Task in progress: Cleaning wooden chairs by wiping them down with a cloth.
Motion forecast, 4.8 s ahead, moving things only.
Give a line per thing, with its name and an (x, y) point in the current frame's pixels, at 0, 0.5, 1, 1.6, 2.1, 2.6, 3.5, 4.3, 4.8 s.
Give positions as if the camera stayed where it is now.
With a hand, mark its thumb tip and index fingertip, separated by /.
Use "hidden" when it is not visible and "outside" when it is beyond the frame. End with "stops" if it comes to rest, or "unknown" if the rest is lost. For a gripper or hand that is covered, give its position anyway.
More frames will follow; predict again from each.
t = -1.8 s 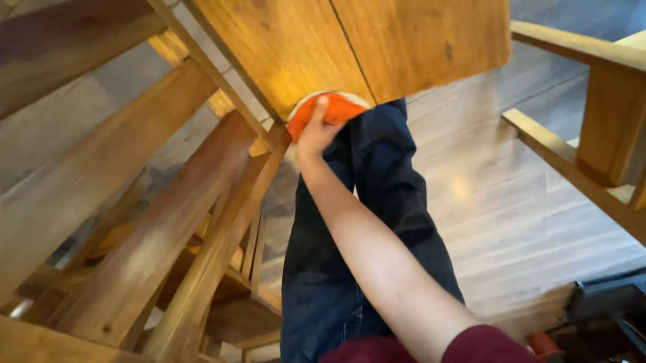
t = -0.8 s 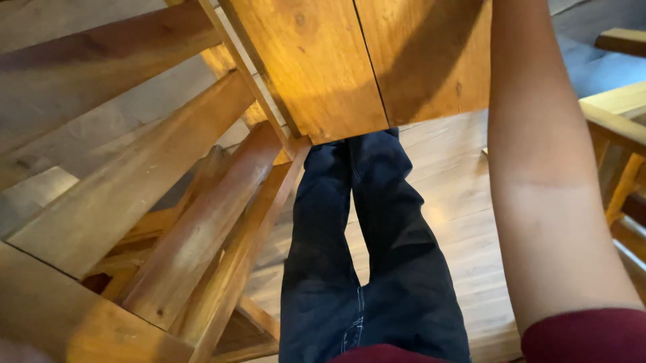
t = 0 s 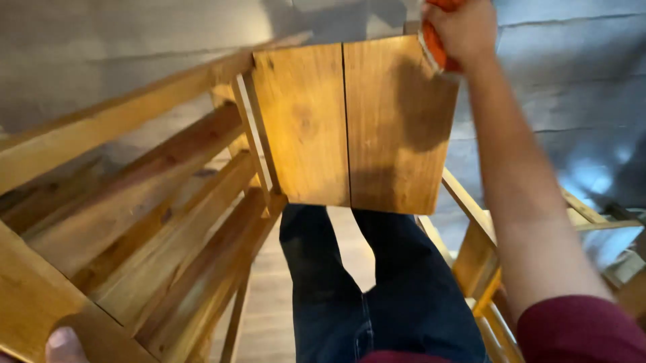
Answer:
orange cleaning cloth: (436, 38) (276, 43) (441, 38) (459, 121) (357, 244) (355, 231) (241, 297) (247, 270) (280, 148)
wooden slat-back chair: (262, 151) (258, 140) (262, 157) (295, 201) (272, 230) (276, 209) (282, 198) (292, 200) (268, 234)
left hand: (85, 306)/(28, 278) (89, 299)/(35, 283) (128, 300)/(80, 285) (266, 354)/(260, 362) (240, 359)/(226, 357) (253, 305)/(249, 302) (239, 306)/(252, 297) (251, 282)/(254, 282) (242, 247)/(240, 248)
right hand: (435, 5)/(456, 8) (270, 63)/(290, 41) (419, 60)/(453, 36) (435, 140)/(468, 113) (355, 256)/(362, 236) (355, 244)/(359, 224) (245, 300)/(236, 292) (250, 275)/(245, 260) (291, 175)/(290, 164)

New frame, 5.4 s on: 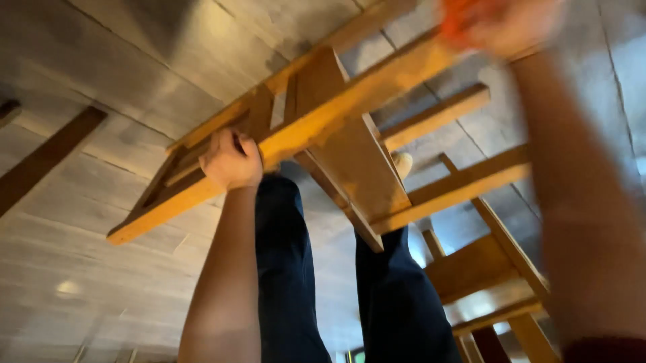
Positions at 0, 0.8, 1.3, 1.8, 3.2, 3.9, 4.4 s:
orange cleaning cloth: (466, 20) (339, 148) (347, 149) (379, 207) (434, 199) (426, 203) (447, 194)
wooden slat-back chair: (323, 126) (320, 126) (314, 125) (325, 134) (339, 173) (347, 170) (357, 166)
left hand: (246, 134)/(241, 134) (243, 131)/(238, 130) (247, 131)/(241, 130) (247, 126)/(240, 124) (369, 164)/(346, 141) (366, 161)/(344, 140) (372, 164)/(350, 141)
right hand: (359, 84)/(378, 58) (318, 171)/(320, 155) (306, 165)/(326, 135) (351, 224)/(364, 200) (411, 198)/(455, 200) (408, 201)/(434, 201) (429, 198)/(461, 183)

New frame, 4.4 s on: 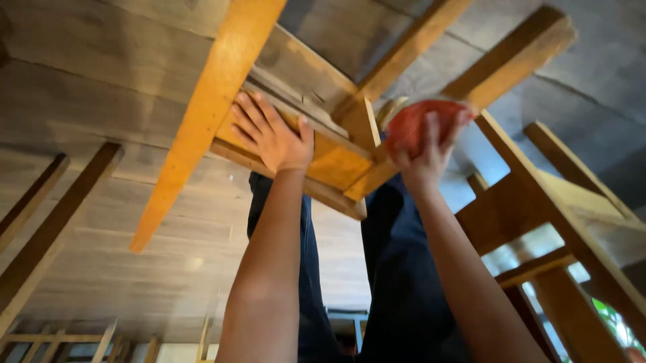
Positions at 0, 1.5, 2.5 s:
orange cleaning cloth: (424, 125) (428, 69) (301, 199)
wooden slat-back chair: (278, 116) (242, 127) (180, 235)
left hand: (302, 109)/(254, 89) (287, 103)/(240, 78) outside
right hand: (407, 134)/(433, 106) (419, 88)/(447, 60) (306, 208)/(307, 176)

